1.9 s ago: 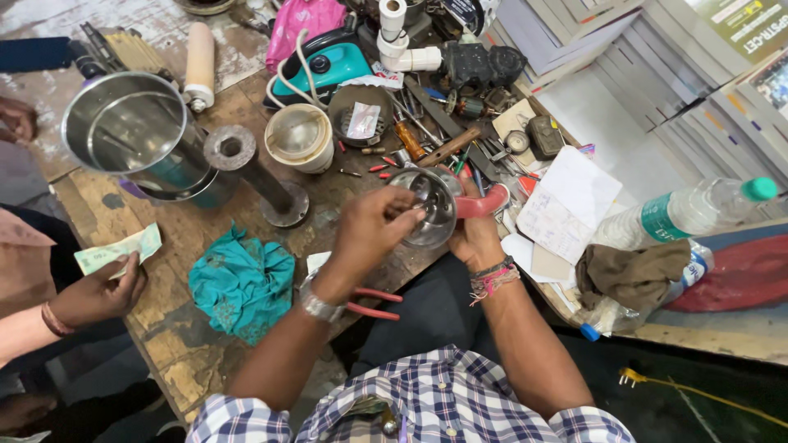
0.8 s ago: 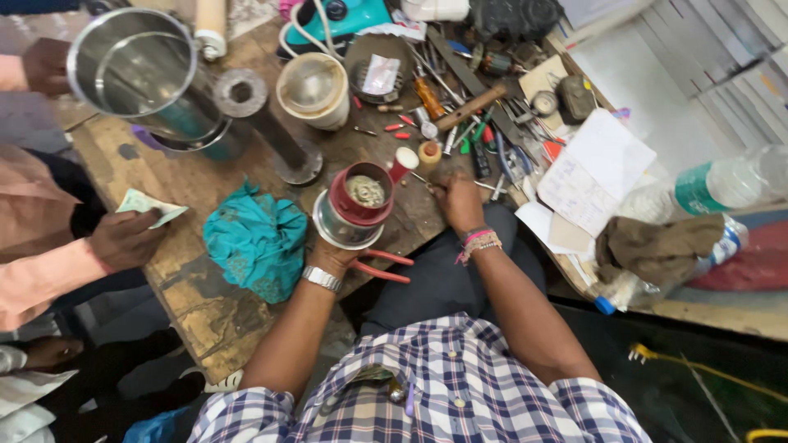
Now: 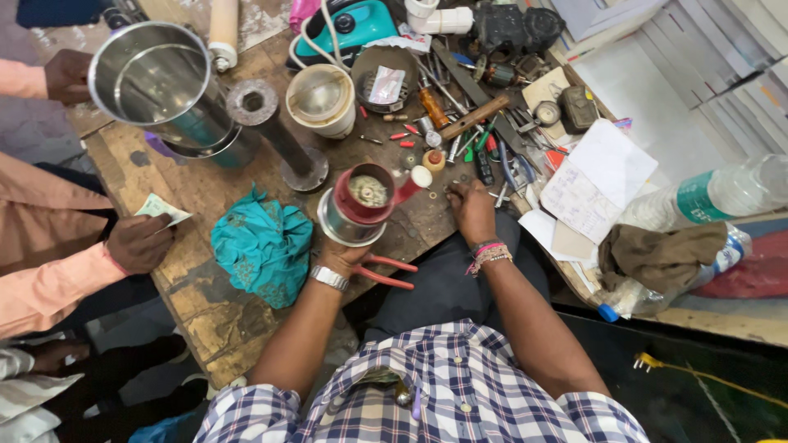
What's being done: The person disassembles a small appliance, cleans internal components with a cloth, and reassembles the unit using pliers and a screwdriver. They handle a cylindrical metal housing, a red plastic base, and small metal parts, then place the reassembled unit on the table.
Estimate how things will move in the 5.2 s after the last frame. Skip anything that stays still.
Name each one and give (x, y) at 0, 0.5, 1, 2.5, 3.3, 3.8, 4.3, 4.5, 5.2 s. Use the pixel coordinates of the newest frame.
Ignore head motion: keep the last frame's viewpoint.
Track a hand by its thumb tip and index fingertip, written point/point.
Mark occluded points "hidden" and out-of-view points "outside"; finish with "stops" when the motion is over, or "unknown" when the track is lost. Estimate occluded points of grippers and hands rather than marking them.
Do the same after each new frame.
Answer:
steel mixer jar with red base: (357, 204) (291, 208) (386, 219) (390, 232) (431, 205) (295, 219) (342, 199) (350, 199) (312, 205)
left hand: (349, 191)/(360, 171) (294, 200)/(292, 174) (350, 222)/(364, 206) (361, 161)/(368, 149) (423, 205)/(418, 197) (283, 194)/(303, 181) (328, 182)/(342, 163) (334, 181)/(350, 163) (303, 189)/(314, 167)
right hand: (447, 192)/(447, 182) (438, 196)/(439, 185) (407, 227)/(434, 177) (394, 249)/(390, 209) (465, 178)/(440, 174) (385, 190)/(381, 180) (382, 201)/(382, 196) (410, 209)/(407, 201) (386, 175)/(390, 163)

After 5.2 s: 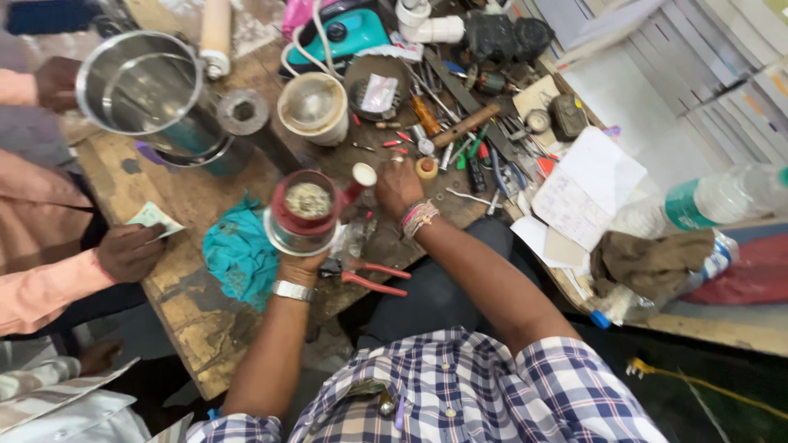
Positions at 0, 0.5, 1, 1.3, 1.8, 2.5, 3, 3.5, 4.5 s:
steel mixer jar with red base: (304, 213) (330, 213) (362, 201) (370, 197) (376, 209) (375, 206) (363, 222) (364, 214) (382, 219)
small dark coupler: (398, 161) (402, 134) (380, 184) (404, 183) (396, 195) (403, 196) (402, 218) hidden hidden
left hand: (296, 196)/(307, 175) (312, 198)/(328, 178) (357, 186)/(374, 170) (374, 196)/(383, 177) (371, 190)/(391, 178) (381, 197)/(394, 178) (382, 215)/(393, 192) (370, 197)/(385, 185) (376, 226)/(369, 195)
right hand: (379, 182)/(382, 170) (403, 148)/(404, 132) (397, 199)/(380, 174) (408, 193)/(407, 185) (436, 195)/(412, 196) (416, 201)/(422, 176) (399, 234)/(388, 206) (412, 215)/(400, 183) (428, 255)/(427, 167)

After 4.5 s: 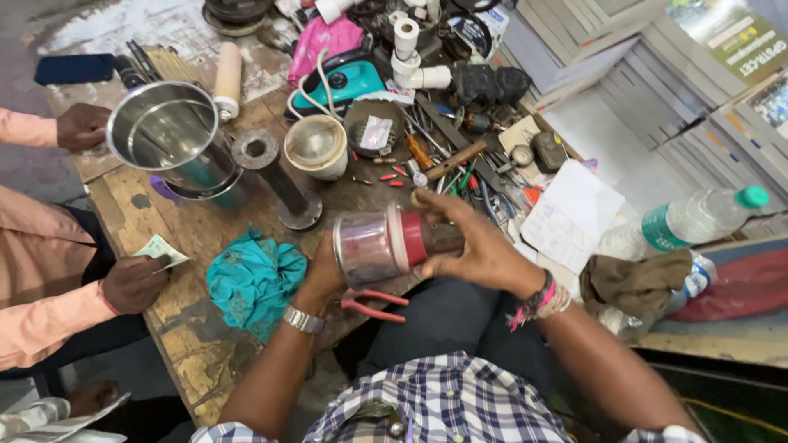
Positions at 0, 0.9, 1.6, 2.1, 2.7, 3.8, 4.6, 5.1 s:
steel mixer jar with red base: (379, 244) (438, 248) (352, 257) (149, 226) (156, 224) stops
green banknote: (161, 251) (161, 251) (161, 251) (161, 251) (161, 251) (335, 222) (322, 240) (330, 228)
mixer blade with shaft: hidden (434, 242) (350, 269) (156, 229) (150, 223) stops
left hand: (373, 253)/(367, 224) (407, 287)/(404, 260) (342, 299)/(326, 272) (194, 234)/(176, 240) (289, 278)/(279, 273) (284, 282)/(273, 281) (284, 283)/(273, 277) (277, 289)/(266, 285)
right hand: (424, 274)/(420, 194) (442, 223)/(413, 217) (396, 258)/(385, 264) (401, 271)/(394, 261) (388, 277)/(386, 268) (340, 219)/(333, 224) (344, 247)/(334, 230) (455, 254)/(448, 231)

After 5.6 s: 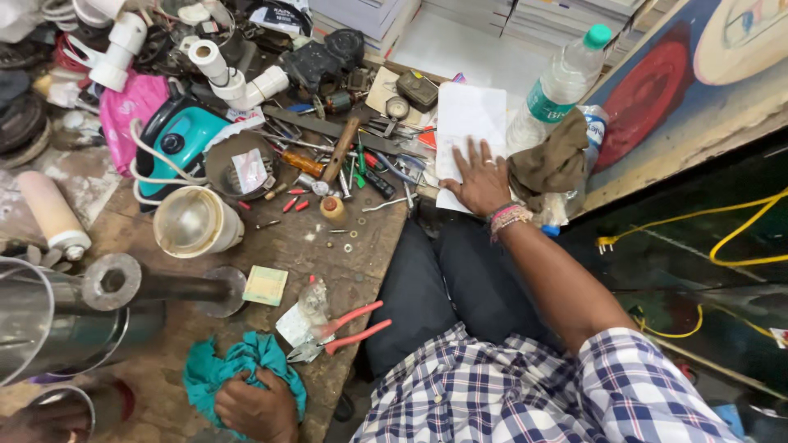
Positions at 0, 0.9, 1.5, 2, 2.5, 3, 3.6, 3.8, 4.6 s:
green banknote: (265, 285) (265, 285) (265, 285) (265, 285) (265, 285) (265, 285) (265, 285) (265, 285) (217, 311)
teal cloth: (243, 375) (236, 373) (222, 386) stops
small clear plastic bag: (315, 303) (315, 303) (315, 303) (307, 306) (308, 296) (373, 299) (394, 300) (386, 286) (386, 273)
open white notebook: (470, 138) (482, 116) (472, 128) stops
short metal shaft: (339, 230) (339, 230) (339, 230) (339, 230) (339, 230) (339, 230) (215, 354) (166, 403) (136, 413)
left hand: (259, 368)/(243, 376) (266, 365)/(249, 372) (336, 302)/(307, 286) (323, 327)/(298, 314) (312, 298)/(300, 293) (341, 256)/(333, 249) (304, 301)/(304, 297) (179, 406)/(169, 421) (236, 325)/(230, 330)
right hand: (440, 182)/(455, 146) (436, 163)/(439, 133) (360, 252)/(355, 240) (369, 262)/(368, 250) (360, 295)/(331, 270) (384, 311)/(382, 299) (404, 314)/(398, 300) (393, 302)/(391, 288) (382, 292)/(382, 277)

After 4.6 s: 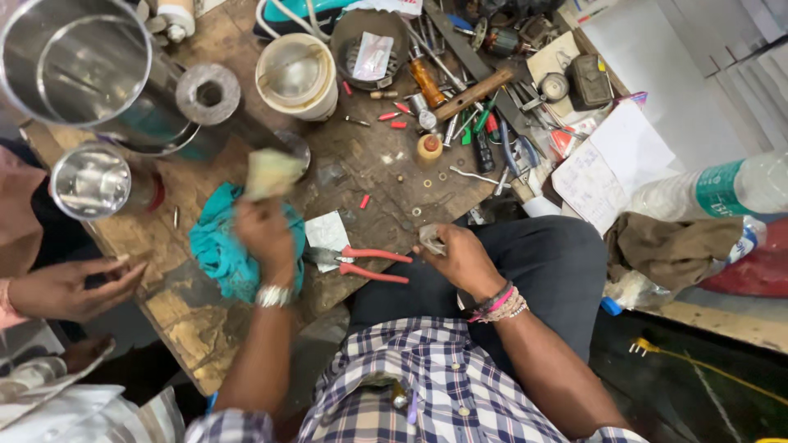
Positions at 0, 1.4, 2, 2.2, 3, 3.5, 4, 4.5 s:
red-handled pliers: (359, 262) (359, 262) (359, 262) (359, 262) (394, 252) (536, 95) (548, 109) (548, 109)
small clear plastic bag: (432, 239) (520, 156) (594, 98) stops
small white packet: (326, 236) (327, 237) (361, 184) (403, 170) (497, 47) stops
left hand: (277, 192)/(269, 192) (317, 243)/(305, 213) (350, 186)/(342, 174) (391, 171)/(384, 159) (373, 264)/(373, 242) (338, 178)/(335, 165) (336, 187)/(324, 174) (352, 189)/(346, 181)
right hand: (416, 251)/(424, 238) (516, 175)/(520, 152) (464, 157)/(469, 136) (417, 182)/(420, 170) (424, 236)/(418, 178) (532, 110)/(553, 87) (443, 180)/(441, 169) (442, 178)/(441, 168)

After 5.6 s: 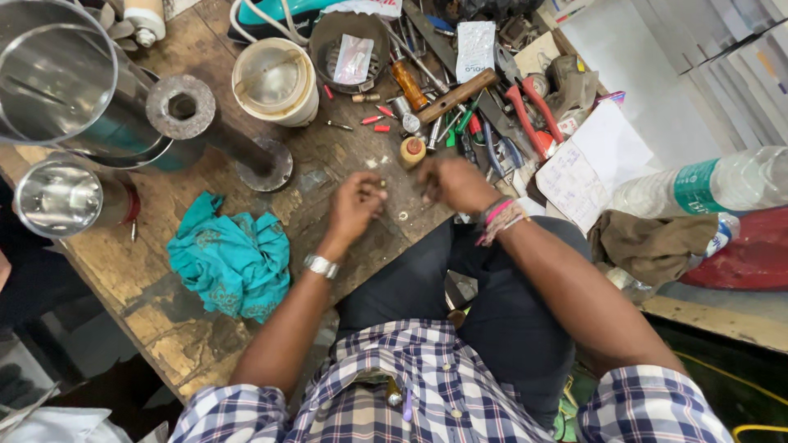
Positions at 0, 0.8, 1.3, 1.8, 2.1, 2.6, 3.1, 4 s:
small metal washer: (403, 215) (387, 189) hidden hidden hidden hidden hidden hidden
left hand: (385, 196)/(381, 186) (377, 190)/(379, 186) (395, 184)/(397, 175) (324, 188)/(320, 179) (309, 209)/(294, 193) (314, 209)/(303, 195) (317, 206)/(309, 196) (249, 169)/(218, 164)
right hand: (428, 195)/(425, 179) (388, 190)/(384, 181) (392, 171)/(385, 173) (537, 80)/(534, 75) (566, 74)/(560, 71) (567, 78)/(563, 72) (564, 73)/(560, 65) (468, 106)/(466, 81)

